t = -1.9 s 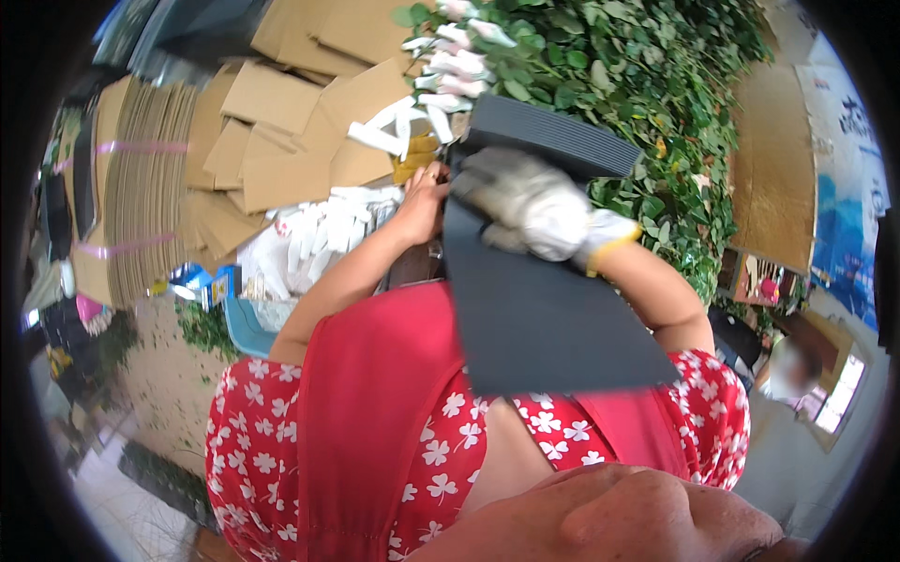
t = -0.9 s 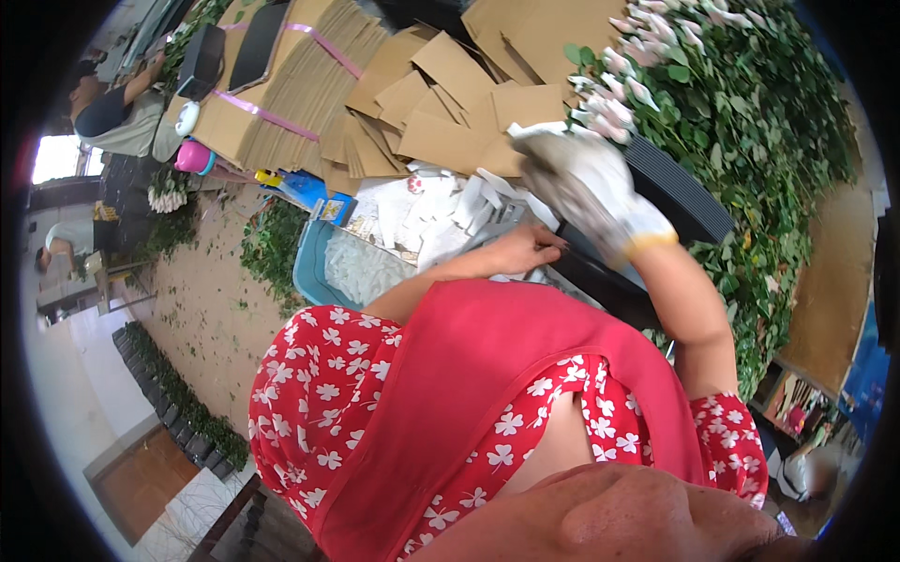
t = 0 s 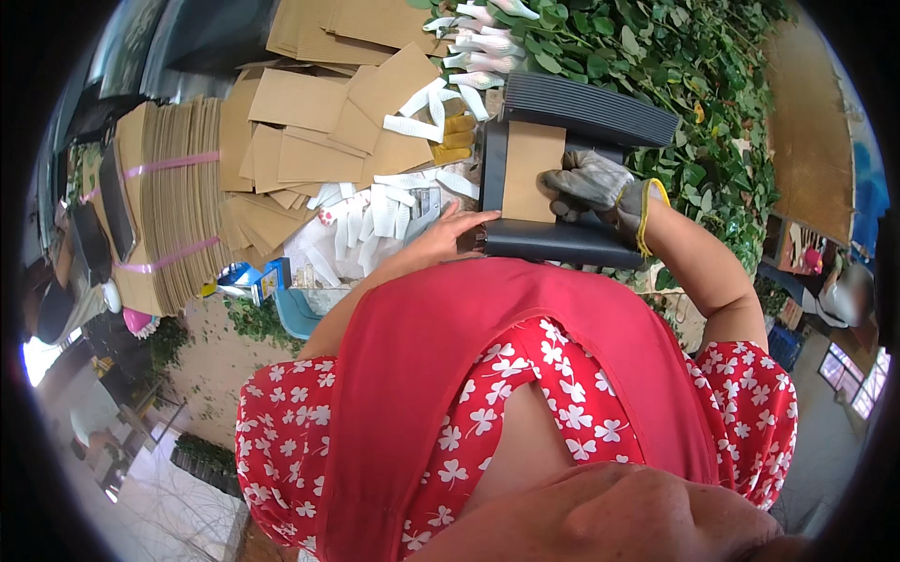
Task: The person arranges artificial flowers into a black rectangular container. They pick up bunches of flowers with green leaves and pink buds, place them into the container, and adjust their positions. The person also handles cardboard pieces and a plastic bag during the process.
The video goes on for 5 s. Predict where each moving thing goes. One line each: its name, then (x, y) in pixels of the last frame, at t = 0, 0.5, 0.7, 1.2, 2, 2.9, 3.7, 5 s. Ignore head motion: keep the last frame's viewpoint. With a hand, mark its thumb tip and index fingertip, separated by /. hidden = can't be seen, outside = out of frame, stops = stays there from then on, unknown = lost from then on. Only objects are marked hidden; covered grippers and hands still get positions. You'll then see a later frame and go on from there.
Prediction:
black corrugated wrapping sheet: (570, 171) (575, 173) (582, 156) (580, 173) (586, 172) (588, 160) (584, 139) (584, 139)
small brown cardboard piece: (533, 171) (538, 172) (548, 137) (551, 167) (561, 167) (563, 151) (555, 134) (555, 134)
leafy pink rose stem: hidden hidden hidden outside outside (571, 212) (569, 206) (549, 212)
leafy pink rose stem: hidden hidden hidden hidden hidden outside (583, 188) (557, 188)
left hand: (479, 257)/(497, 216) (504, 213)/(545, 147) (503, 214)/(532, 171) (490, 225)/(503, 216) (498, 198)/(505, 196) (500, 223)/(515, 205) (500, 211)/(516, 170) (495, 213)/(501, 194)
right hand: (547, 177)/(554, 186) (548, 189)/(558, 183) (523, 195)/(528, 187) outside (737, 28)/(726, 7) (773, 29)/(760, 0) (679, 113)/(676, 97) (650, 17)/(644, 6)

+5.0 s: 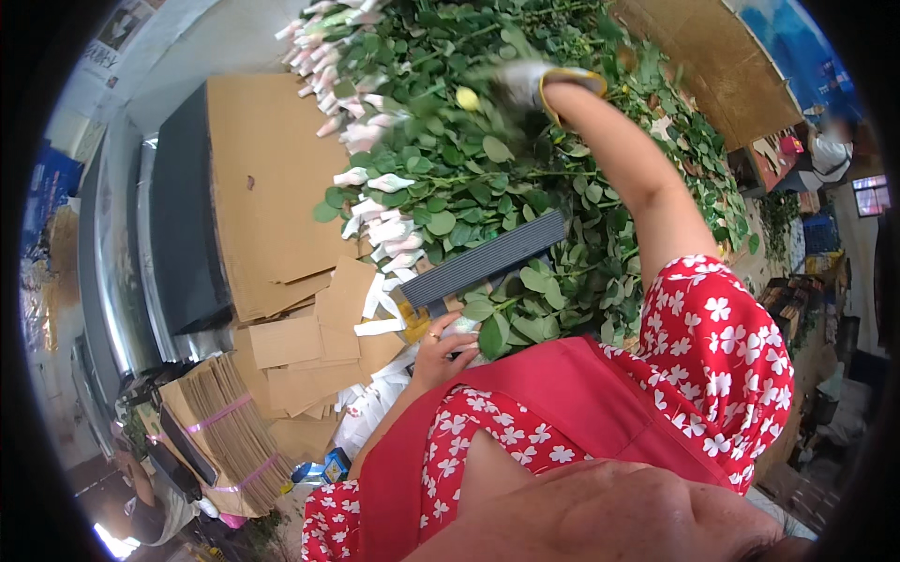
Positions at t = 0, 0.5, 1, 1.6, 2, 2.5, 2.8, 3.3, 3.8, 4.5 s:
leafy pink rose stem: (517, 330) (511, 321) (502, 319) (508, 308) (497, 301) (491, 292) (490, 288) (506, 317) hidden hidden
leafy pink rose stem: (513, 306) (507, 291) (501, 294) (505, 281) (492, 276) (491, 266) (488, 263) (499, 298) hidden hidden
left hand: (475, 356)/(471, 340) (465, 343)/(462, 329) (460, 347)/(455, 333) (460, 335)/(457, 321) (460, 346)/(447, 319) (455, 333)/(442, 309) (451, 331)/(439, 308) (461, 355)/(454, 333) (473, 367)/(471, 353) (466, 376)/(463, 354)
right hand: (498, 90)/(489, 81) (507, 92)/(501, 84) (481, 84)/(476, 77) (527, 90)/(530, 85) (594, 263)/(589, 250) (580, 290)/(581, 283) (574, 289)/(567, 273) (588, 273)/(577, 260) outside outside

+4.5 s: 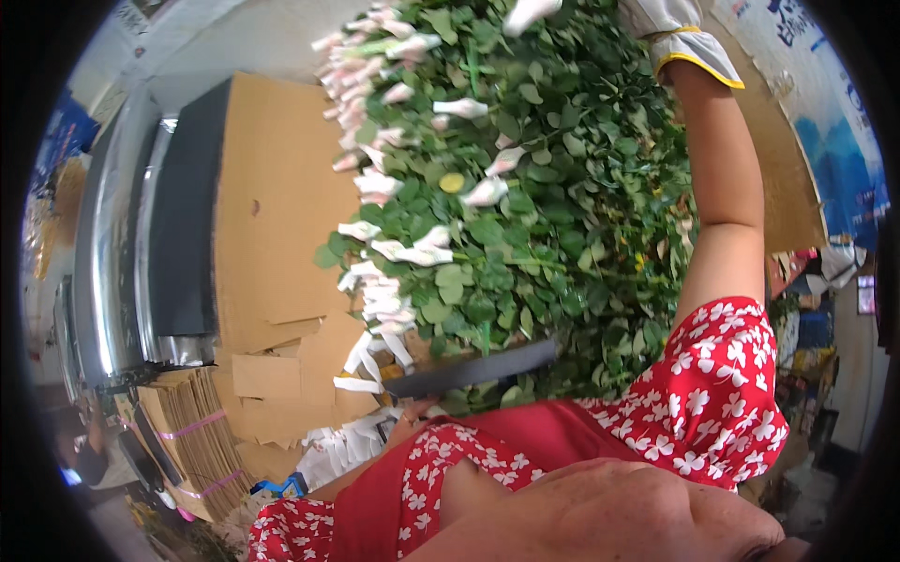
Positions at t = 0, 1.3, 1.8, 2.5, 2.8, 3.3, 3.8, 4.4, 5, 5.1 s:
leafy pink rose stem: hidden (474, 366) (463, 347) (482, 365) (489, 352) (481, 356) (474, 355) (473, 357) (470, 387) (468, 388)
leafy pink rose stem: hidden (474, 344) (457, 334) (464, 342) (459, 343) (451, 350) (459, 333) (458, 335) (463, 367) (462, 370)
small bunch of pink roses: (570, 11) (684, 127) (529, 411) (484, 372) (491, 359) (476, 351) (474, 360) (471, 362) (457, 357) (457, 360)
white mesh bud sleeve: hidden hidden (460, 498) (421, 422) (421, 422) (421, 422) (421, 422) hidden hidden hidden
white mesh bud sleeve: hidden hidden (479, 395) (446, 378) (445, 376) (431, 376) hidden hidden hidden hidden
white mesh bud sleeve: hidden hidden (408, 349) (426, 361) (422, 364) hidden hidden hidden hidden hidden
left hand: (433, 424)/(435, 403) (426, 381)/(426, 369) (427, 363)/(422, 334) (432, 378)/(420, 355) (410, 371)/(409, 364) (399, 387)/(398, 377) (369, 406)/(367, 400) (398, 394)/(400, 363) (432, 380)/(432, 358) (432, 382)/(435, 362)
right hand: outside (708, 82)/(681, 57) (581, 412)/(568, 412) (501, 346)/(485, 336) (506, 352)/(490, 340) (506, 354)/(492, 338) (504, 358)/(492, 340) (502, 359)/(492, 339) (485, 362)/(469, 337) (483, 364)/(470, 337)

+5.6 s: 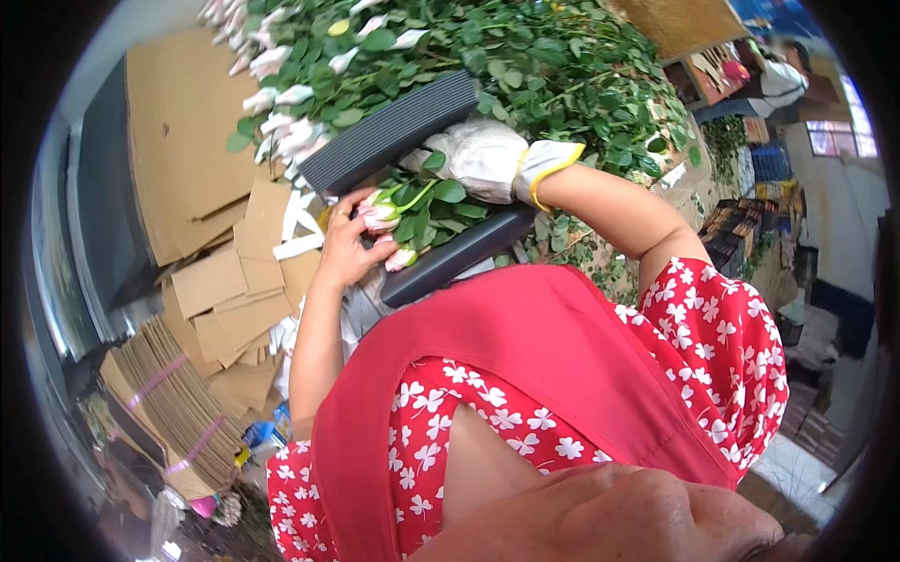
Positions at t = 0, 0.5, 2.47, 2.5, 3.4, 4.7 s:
left hand: (391, 243)/(387, 216) (384, 219)/(378, 187) (414, 238)/(403, 203) (414, 239)/(403, 204) (399, 218)/(390, 189) (426, 260)/(407, 219)
right hand: (456, 168)/(418, 157) (452, 162)/(411, 139) (418, 207)/(415, 198) (421, 207)/(418, 198) (404, 164)/(414, 150) (444, 218)/(445, 210)

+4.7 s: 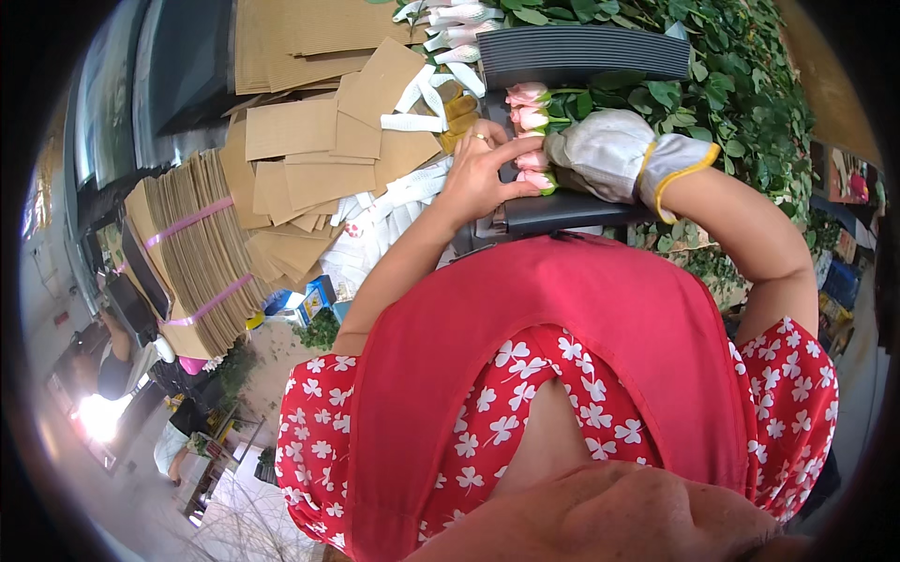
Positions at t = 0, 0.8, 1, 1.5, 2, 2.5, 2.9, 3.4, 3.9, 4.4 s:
black corrugated wrapping sheet: (579, 98) (579, 98) (579, 98) (579, 98) (579, 122) (594, 122) (586, 141) (577, 128) (577, 133) (579, 120)
small brown cardboard piece: hidden hidden hidden hidden hidden hidden (290, 109) (557, 130) (556, 137) (543, 137)
leafy pink rose stem: (570, 180) (579, 174) (578, 171) (570, 129) hidden hidden hidden hidden hidden hidden
small bunch of pink roses: (562, 126) (560, 131) (558, 133) (566, 92) hidden hidden hidden hidden hidden hidden
left hand: (537, 193)/(539, 145) (541, 170)/(534, 135) (535, 168)/(529, 137) (515, 147)/(513, 112) (520, 144)/(520, 114) (518, 87)/(498, 78) (508, 81)/(494, 74) (498, 70)/(481, 80) (543, 179)/(557, 102) (547, 198)/(544, 160)
right hand: (578, 165)/(581, 157) (552, 114)/(544, 97) (525, 104)/(524, 104) (685, 216)/(688, 213) (569, 170)/(541, 130) (429, 128)/(424, 120) (385, 83)/(375, 67) (573, 139)/(601, 155) (584, 154)/(588, 146) outside

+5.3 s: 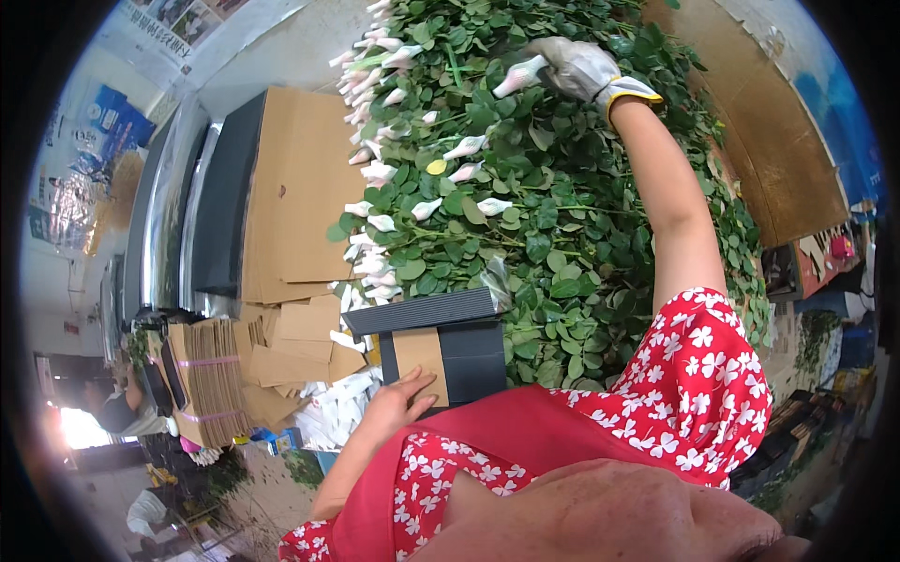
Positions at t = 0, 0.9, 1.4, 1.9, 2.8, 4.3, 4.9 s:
black corrugated wrapping sheet: (443, 351) (446, 347) (442, 354) (446, 350) (444, 346) (455, 339) (471, 358)
small brown cardboard piece: (419, 365) (421, 361) (421, 367) (422, 360) (421, 362) (428, 355) (445, 374)
bunch of roses with netted buds: (548, 67) outside (530, 122) (628, 23) (507, 135) (770, 61) outside
left hand: (433, 401)/(432, 377) (432, 399)/(433, 375) (431, 403)/(432, 380) (431, 396)/(433, 374) (431, 397)/(433, 375) (435, 416)/(447, 378) (441, 418)/(460, 402)
right hand: (542, 74)/(525, 62) outside (536, 123)/(526, 83) (609, 25)/(609, 18) (517, 151)/(514, 134) unknown

